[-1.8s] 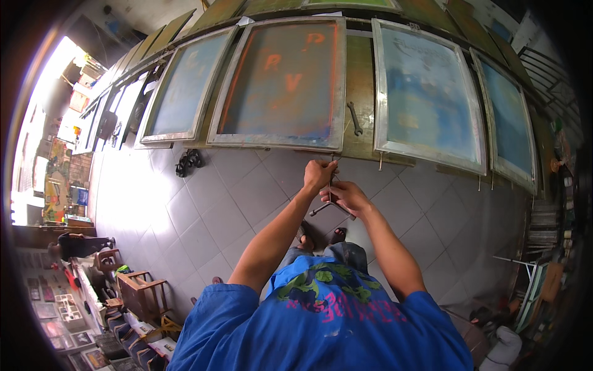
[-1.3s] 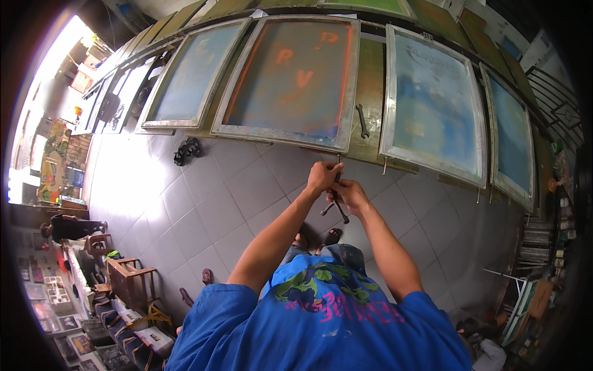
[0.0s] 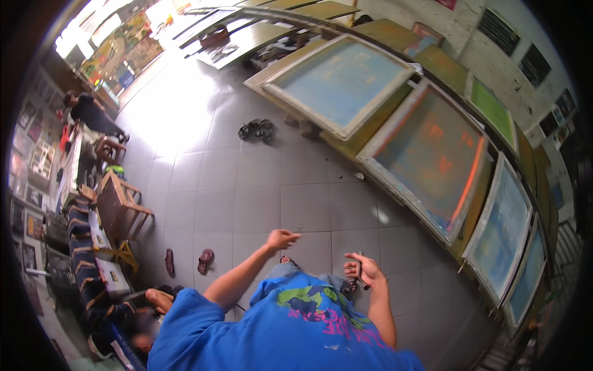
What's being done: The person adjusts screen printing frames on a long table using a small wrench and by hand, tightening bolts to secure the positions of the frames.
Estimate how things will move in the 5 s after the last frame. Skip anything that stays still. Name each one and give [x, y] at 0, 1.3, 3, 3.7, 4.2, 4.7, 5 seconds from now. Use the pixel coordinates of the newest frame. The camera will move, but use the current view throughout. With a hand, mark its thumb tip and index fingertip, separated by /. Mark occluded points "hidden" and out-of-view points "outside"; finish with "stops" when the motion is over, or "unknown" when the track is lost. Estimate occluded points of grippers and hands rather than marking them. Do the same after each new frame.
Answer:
Y-shaped socket wrench: [359, 272] [298, 101] [266, 276] [393, 241] [440, 252] [450, 243] [450, 254]
long metal bolt: [295, 236] [207, 81] hidden hidden hidden hidden hidden
left hand: [300, 236]/[296, 240] [204, 84]/[203, 86] [267, 214]/[281, 213] [385, 242]/[389, 245] [445, 249]/[440, 256] [462, 234]/[455, 242] [463, 239]/[457, 248]
right hand: [352, 253]/[345, 258] [289, 95]/[287, 106] [290, 268]/[288, 267] [401, 241]/[406, 255] [449, 265]/[454, 270] [458, 243]/[458, 242] [456, 225]/[455, 225]

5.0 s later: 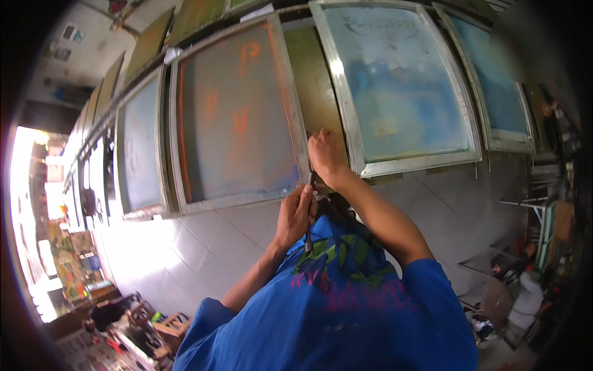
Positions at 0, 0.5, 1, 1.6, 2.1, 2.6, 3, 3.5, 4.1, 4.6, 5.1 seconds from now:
Y-shaped socket wrench: [309, 215] [326, 214] [356, 243] [360, 228] [361, 221] [369, 213] [369, 212] [364, 218] [362, 222] [360, 215] [356, 214]
open-end wrench: [312, 139] [316, 149] [324, 151] [393, 172] [384, 179] [379, 178] [377, 178] [373, 178] stops
left hand: [308, 186]/[321, 191] [330, 190]/[334, 199] [348, 224]/[357, 225] [356, 209]/[361, 219] [358, 208]/[367, 218] [368, 203]/[376, 214] [367, 204]/[377, 215] [362, 206]/[368, 216] [358, 205]/[366, 213] [361, 200]/[362, 212] [366, 195]/[367, 207]
right hand: [319, 143]/[320, 143] [321, 143]/[326, 142] [317, 151]/[322, 148] [392, 173]/[390, 176] [392, 185]/[393, 180] [389, 180]/[388, 175] [386, 176]/[389, 173] [379, 180]/[385, 175] stops

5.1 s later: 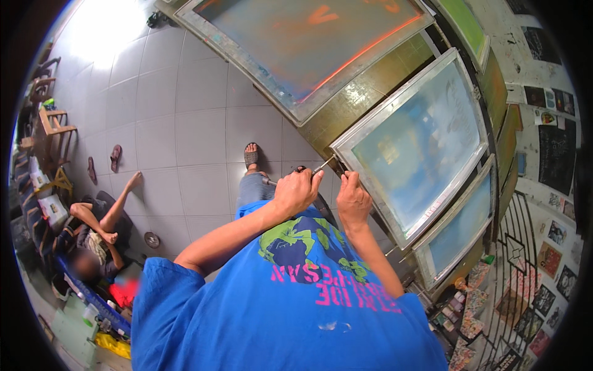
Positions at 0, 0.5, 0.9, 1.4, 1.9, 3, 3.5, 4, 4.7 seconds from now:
Y-shaped socket wrench: [295, 178] [295, 181] [296, 184] [302, 182] [302, 178] [307, 191] [305, 193] [303, 193] [309, 194]
open-end wrench: [343, 167] [343, 169] [345, 167] [350, 163] [352, 161] [349, 112] stops
long metal bolt: [326, 162] [327, 163] [330, 164] [335, 163] [337, 165] [341, 170] stops
left hand: [320, 175]/[307, 183] [322, 175]/[307, 184] [326, 175]/[310, 181] [330, 172]/[315, 178] [334, 171]/[318, 177] [325, 173]/[321, 183] [327, 178]/[322, 180] [330, 178]/[313, 175] [328, 183]/[316, 181]
right hand: [344, 177]/[349, 178] [342, 176]/[347, 183] [345, 174]/[352, 182] [349, 172]/[356, 180] [356, 166]/[365, 173] [334, 182]/[334, 185] [312, 186]/[302, 185] [306, 181]/[305, 182] [308, 184]/[307, 188]

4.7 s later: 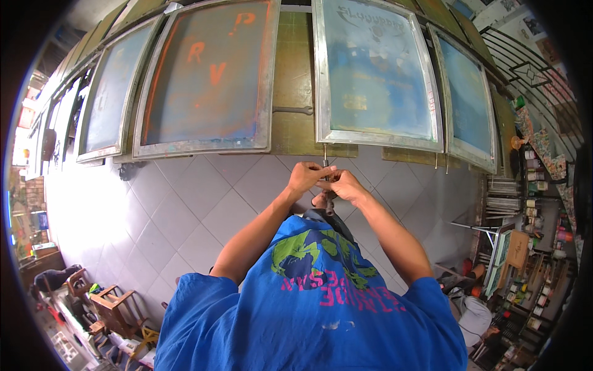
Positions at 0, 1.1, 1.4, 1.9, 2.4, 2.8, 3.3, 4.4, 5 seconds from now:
left hand: [331, 168]/[324, 175] [330, 169]/[331, 175] [331, 168]/[329, 176] [328, 166]/[333, 173] [337, 188]/[340, 184] [340, 178]/[342, 180] [337, 188]/[314, 192] [339, 200]/[351, 203] [312, 199]/[316, 207]
right hand: [320, 182]/[323, 186] [321, 189]/[322, 190] [330, 182]/[318, 195] [320, 198]/[327, 202] [327, 210]/[321, 206] [339, 205]/[326, 210] [305, 199]/[298, 201] [332, 224]/[331, 229] [326, 205]/[325, 204]

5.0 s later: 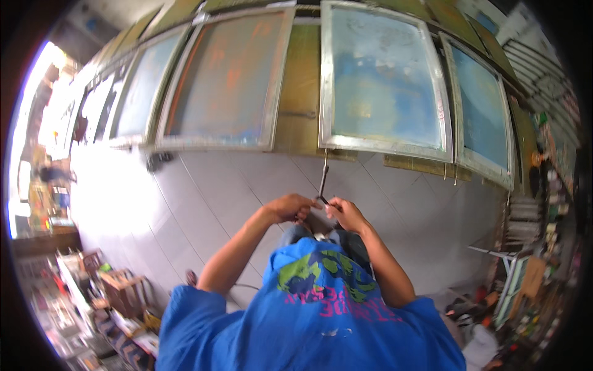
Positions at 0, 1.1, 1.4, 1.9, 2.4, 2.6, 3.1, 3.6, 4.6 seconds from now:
Y-shaped socket wrench: [320, 197] [321, 200] [323, 202] [323, 198] [327, 200] [330, 203] [328, 202] [326, 200] [319, 197]
left hand: [313, 200]/[318, 209] [315, 198]/[322, 210] [316, 213]/[314, 209] [324, 196]/[337, 208] [318, 206]/[314, 214] [333, 216]/[334, 209] [334, 199]/[345, 211] [314, 207]/[312, 208] [314, 199]/[314, 205]
right hand: [328, 209]/[328, 208] [323, 213]/[320, 213] [336, 222]/[334, 206] [344, 187]/[341, 183] [335, 203]/[334, 203] [328, 215]/[333, 204] [354, 205]/[355, 191] [339, 214]/[337, 204] [324, 196]/[310, 195]

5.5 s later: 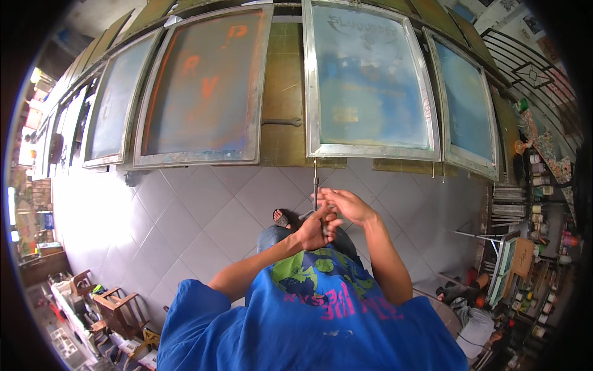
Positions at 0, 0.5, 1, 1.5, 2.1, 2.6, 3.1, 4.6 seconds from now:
left hand: [322, 201]/[328, 218] [310, 218]/[307, 225] [330, 213]/[313, 207] [319, 204]/[322, 207] [324, 218]/[331, 224] [315, 209]/[324, 215] [320, 220]/[307, 220] [309, 212]/[318, 211]
right hand: [329, 191]/[319, 191] [314, 197]/[308, 196] [309, 198]/[315, 193] [313, 190]/[305, 191] [310, 197]/[316, 196] [317, 193]/[311, 191] [312, 198]/[314, 196] [317, 198]/[307, 195]

